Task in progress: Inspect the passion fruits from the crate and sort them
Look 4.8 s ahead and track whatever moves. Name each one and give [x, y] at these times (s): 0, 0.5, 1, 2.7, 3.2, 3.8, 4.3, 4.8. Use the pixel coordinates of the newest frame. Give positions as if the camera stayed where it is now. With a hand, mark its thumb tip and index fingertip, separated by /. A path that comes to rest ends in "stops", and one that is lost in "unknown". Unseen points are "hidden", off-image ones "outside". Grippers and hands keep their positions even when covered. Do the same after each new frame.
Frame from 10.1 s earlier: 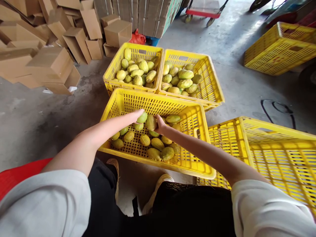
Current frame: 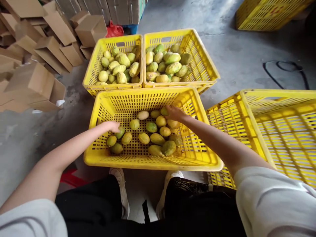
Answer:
small round green fruit: [119, 132] [121, 134] hidden [134, 130] stops
elongated yellow-green fruit: [165, 111] [163, 110] [153, 120] hidden hidden [156, 130] [150, 133] [157, 125]
large bumpy yellow-green fruit: [169, 147] [169, 147] [169, 147] [169, 147] [166, 146] [123, 116] [133, 134] [130, 133]
left hand: [119, 132]/[119, 126] [121, 138]/[127, 130] [137, 130]/[138, 130] [161, 140]/[164, 137] [164, 153]/[170, 144] [124, 102]/[130, 110] [130, 121]/[137, 125] [132, 117]/[138, 125]
right hand: [165, 117]/[165, 109] [160, 114]/[162, 110] [153, 126]/[146, 117] unknown

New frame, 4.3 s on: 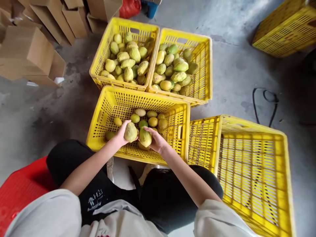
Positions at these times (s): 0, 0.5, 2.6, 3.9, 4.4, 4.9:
right hand: [144, 128]/[142, 128] [150, 121]/[145, 124] [146, 124]/[143, 128] [147, 119]/[145, 123] [146, 121]/[145, 124] [149, 122]/[146, 125]

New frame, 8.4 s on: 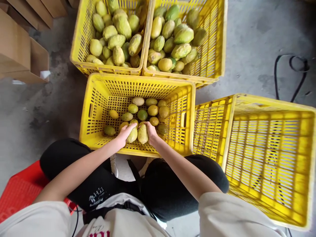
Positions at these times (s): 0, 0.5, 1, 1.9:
large bumpy yellow-green fruit: [132, 134] [131, 131] [129, 125] [130, 125]
left hand: [138, 123]/[134, 126] [132, 120]/[133, 124] [130, 115]/[129, 117] [129, 115]/[132, 119]

